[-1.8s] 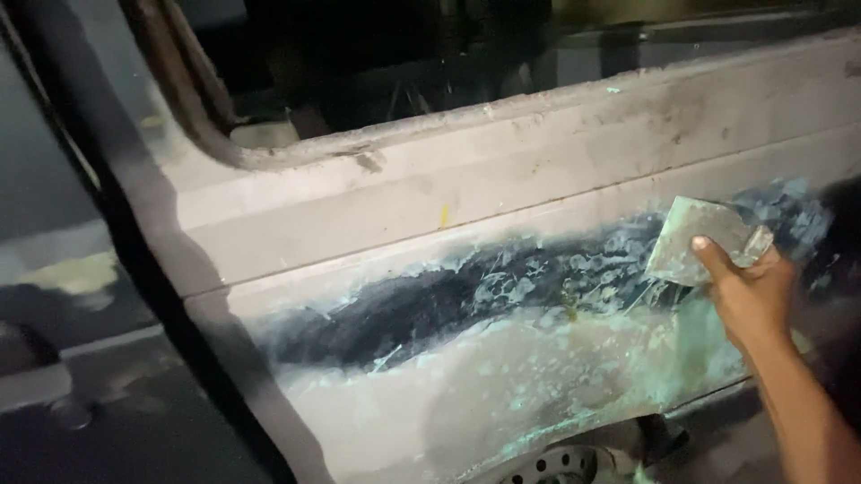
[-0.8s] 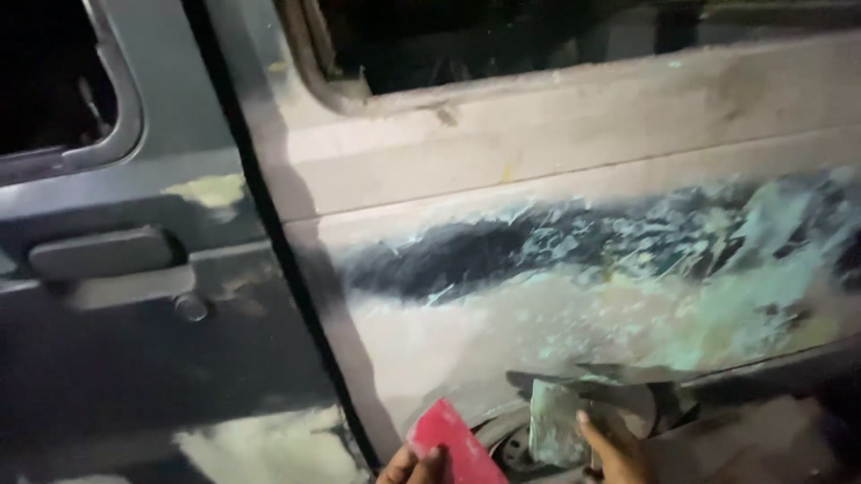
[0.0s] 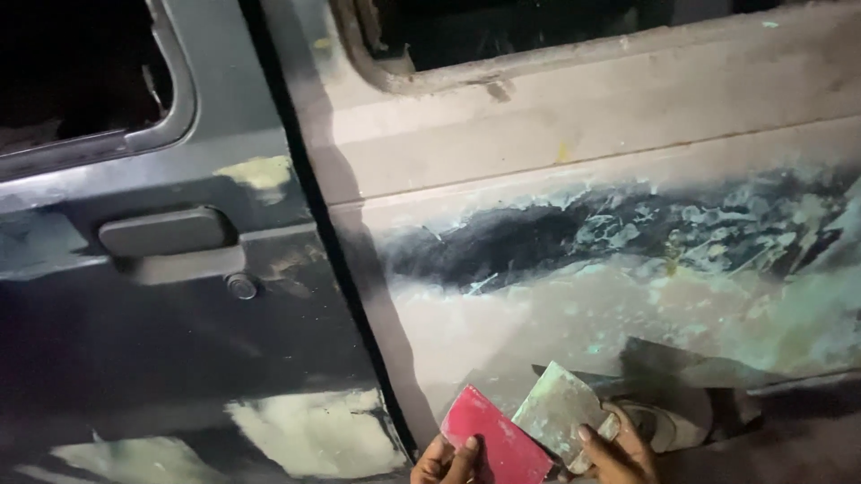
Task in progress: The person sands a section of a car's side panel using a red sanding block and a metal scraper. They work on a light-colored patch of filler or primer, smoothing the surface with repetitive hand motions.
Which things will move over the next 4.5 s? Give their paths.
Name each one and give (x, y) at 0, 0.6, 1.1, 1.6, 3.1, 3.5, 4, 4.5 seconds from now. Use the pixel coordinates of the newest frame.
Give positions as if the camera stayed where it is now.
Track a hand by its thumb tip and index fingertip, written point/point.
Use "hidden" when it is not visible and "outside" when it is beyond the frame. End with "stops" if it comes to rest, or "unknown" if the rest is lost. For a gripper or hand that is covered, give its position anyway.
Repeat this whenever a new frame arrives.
metal putty scraper: (565, 414) (544, 435) (556, 442) (570, 415) (555, 461) (573, 415) (566, 428) (559, 274)
flat red sanding block: (495, 438) (488, 440) (481, 443) (488, 463) (518, 445) (498, 473) (450, 424) (468, 426)
left hand: (477, 439)/(475, 444) (472, 438)/(468, 436) (471, 460)/(488, 428) (475, 469)/(475, 474) (491, 466)/(512, 436) (479, 463)/(478, 483) (435, 434)/(439, 427) (457, 433)/(451, 431)
right hand: (584, 434)/(596, 406) (558, 453)/(565, 433) (586, 456)/(582, 438) (591, 431)/(596, 412) (570, 466)/(598, 437) (592, 445)/(600, 435) (582, 446)/(587, 420) (589, 303)/(562, 270)

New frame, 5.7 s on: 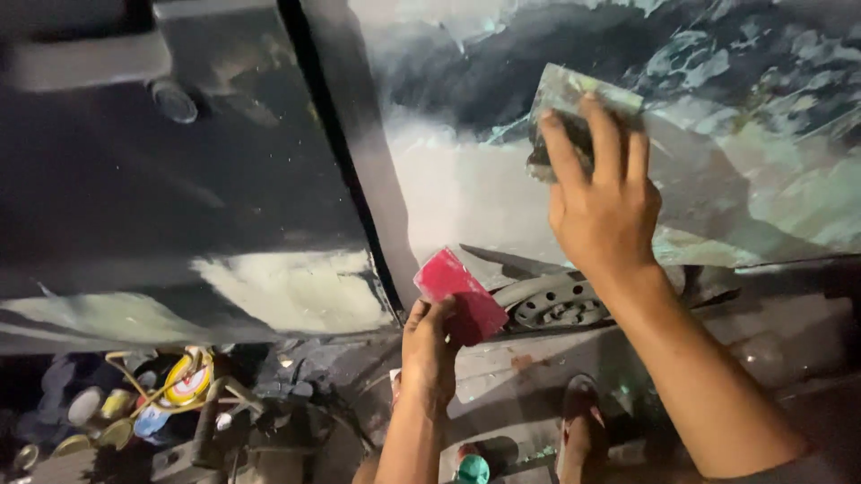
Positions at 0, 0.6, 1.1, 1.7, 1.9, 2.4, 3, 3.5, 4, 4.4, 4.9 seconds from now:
metal putty scraper: (581, 118) (515, 247) (509, 214) (561, 315) (572, 305) (589, 302) (588, 356) (582, 364) (580, 362) (575, 308) (572, 300)
flat red sanding block: (460, 297) (457, 297) (451, 295) (483, 290) (498, 291) (505, 297) (502, 337) (513, 338) (503, 306) (495, 295) (516, 311)
left hand: (449, 304)/(443, 305) (451, 301)/(448, 298) (448, 304)/(441, 295) (479, 308)/(481, 291) (494, 300)/(488, 296) (501, 303)/(505, 292) (488, 347)/(478, 353) (506, 331)/(488, 353) (498, 311)/(499, 301) (491, 305)/(482, 288) (516, 322)/(506, 307)
right hand: (578, 166)/(545, 122) (545, 273)/(489, 244) (539, 247)/(478, 220) (575, 303)/(562, 306) (589, 313)/(581, 307) (608, 308)/(599, 300) (600, 329)/(607, 301) (583, 337)/(577, 310) (594, 335)/(592, 296) (596, 327)/(581, 323) (583, 325)/(578, 319)

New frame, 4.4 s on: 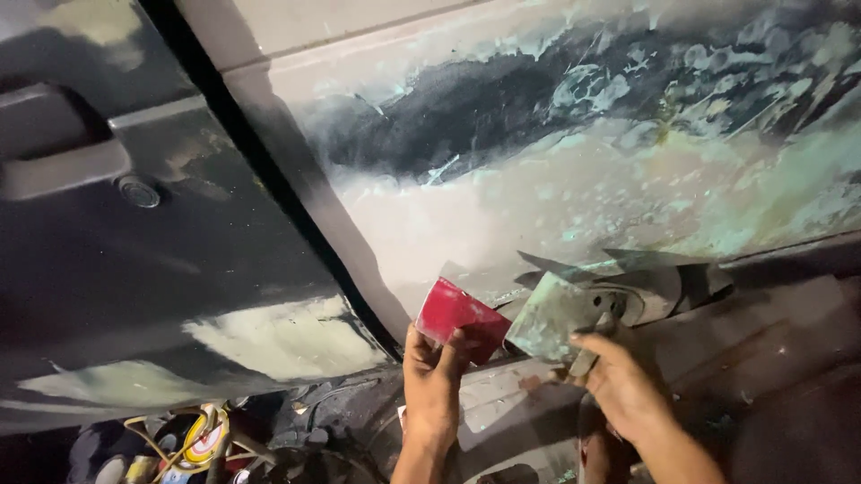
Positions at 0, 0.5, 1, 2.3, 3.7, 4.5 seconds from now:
metal putty scraper: (554, 323) (547, 315) (562, 303) (528, 332) (552, 314) (556, 310)
flat red sanding block: (463, 321) (485, 334) (484, 347) (473, 337) (449, 329) (454, 335)
left hand: (459, 332)/(452, 316) (485, 346)/(476, 331) (461, 370)/(473, 344) (462, 336)/(455, 337) (447, 329)/(432, 320) (458, 338)/(442, 326)
right hand: (576, 339)/(563, 337) (561, 339)/(556, 334) (574, 329)/(582, 336) (539, 359)/(534, 322) (566, 331)/(568, 300) (571, 327)/(579, 298)

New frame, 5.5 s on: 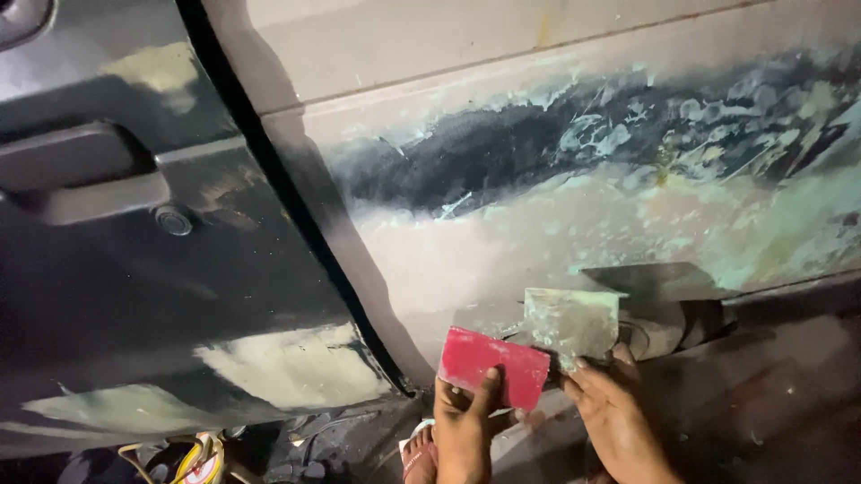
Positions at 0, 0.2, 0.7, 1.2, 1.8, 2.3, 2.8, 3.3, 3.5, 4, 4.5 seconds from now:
metal putty scraper: (570, 324) (566, 326) (551, 331) (541, 338) (540, 359) (534, 366) (549, 357) (567, 343) (552, 360) (557, 355) (569, 337)
flat red sanding block: (494, 368) (492, 368) (481, 370) (475, 370) (433, 348) (450, 343) (476, 351) (484, 359) (485, 358) (498, 381) (478, 360)
left hand: (497, 371)/(479, 362) (493, 371)/(470, 356) (485, 368)/(458, 359) (479, 368)/(451, 359) (436, 355)/(429, 345) (460, 361)/(477, 364) (482, 367)/(505, 371) (482, 373)/(483, 359) (489, 373)/(488, 360) (474, 410)/(490, 369) (467, 363)/(464, 352)
right hand: (586, 374)/(604, 354) (573, 369)/(590, 346) (557, 371)/(560, 339) (549, 371)/(548, 343) (567, 375)/(567, 338) (549, 371)/(545, 348) (565, 364)/(563, 341) (610, 387)/(584, 353) (580, 394)/(567, 361) (581, 359)/(598, 328) (592, 360)/(599, 316)

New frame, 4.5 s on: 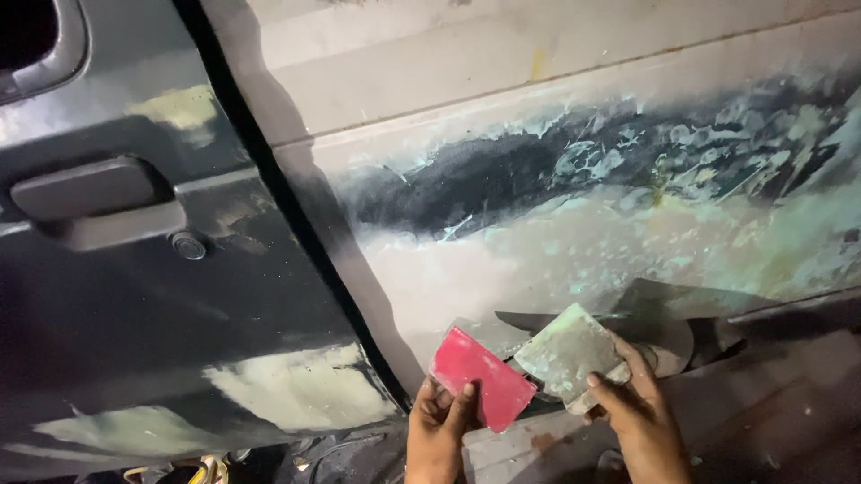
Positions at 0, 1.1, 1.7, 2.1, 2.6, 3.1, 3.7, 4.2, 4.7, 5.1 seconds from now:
metal putty scraper: (572, 355) (561, 388) (572, 362) (569, 367) (579, 356) (569, 383) (526, 390) (517, 406) (530, 400) (540, 394)
flat red sanding block: (482, 379) (470, 370) (487, 385) (487, 382) (472, 383) (474, 370) (435, 364) (430, 368) (449, 368) (459, 373)
left hand: (471, 383)/(468, 371) (464, 381)/(452, 367) (478, 398)/(474, 398) (479, 388)/(451, 415) (468, 386)/(474, 378) (463, 393)/(468, 372) (454, 385)/(381, 367) (437, 376)/(438, 404) (459, 381)/(463, 374) (466, 384)/(462, 387)
right hand: (595, 378)/(601, 333) (578, 390)/(579, 352) (602, 373)/(606, 328) (597, 379)/(605, 335) (603, 374)/(607, 346) (608, 395)/(598, 373) (549, 401)/(563, 374) (541, 436)/(530, 412) (555, 420)/(539, 412) (560, 431)/(554, 406)

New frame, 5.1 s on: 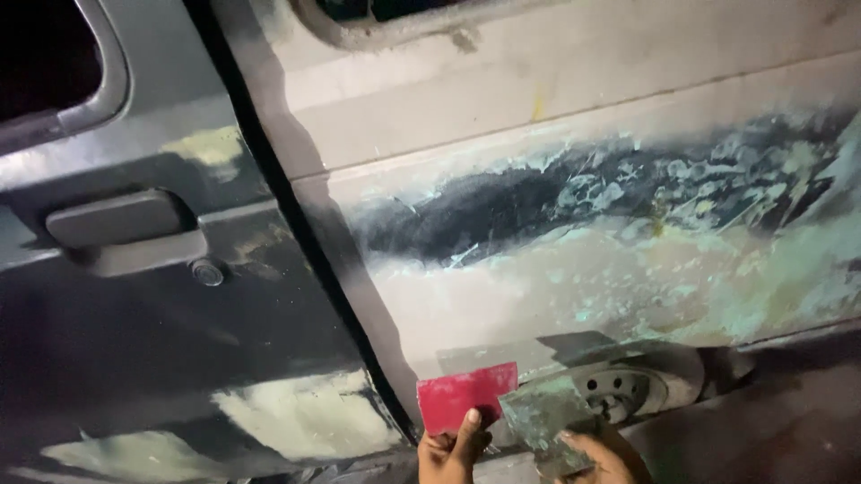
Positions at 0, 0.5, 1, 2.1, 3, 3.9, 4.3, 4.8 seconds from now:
metal putty scraper: (549, 421) (569, 402) (569, 413) (587, 408) (575, 404) (603, 384) (588, 393) (546, 431)
flat red sanding block: (467, 398) (504, 426) (486, 402) (530, 440) (503, 416) (494, 415) (491, 414) (469, 403)
left hand: (474, 409)/(470, 412) (511, 437)/(502, 443) (487, 411)/(488, 418) (531, 455)/(529, 441) (507, 427)/(507, 422) unknown
right hand: (570, 460)/(563, 434) (592, 456)/(577, 423) (583, 454)/(579, 412) (599, 408)/(617, 394) (590, 439)/(597, 406) (614, 390)/(628, 377) (627, 429)/(607, 396) (566, 439)/(559, 431)

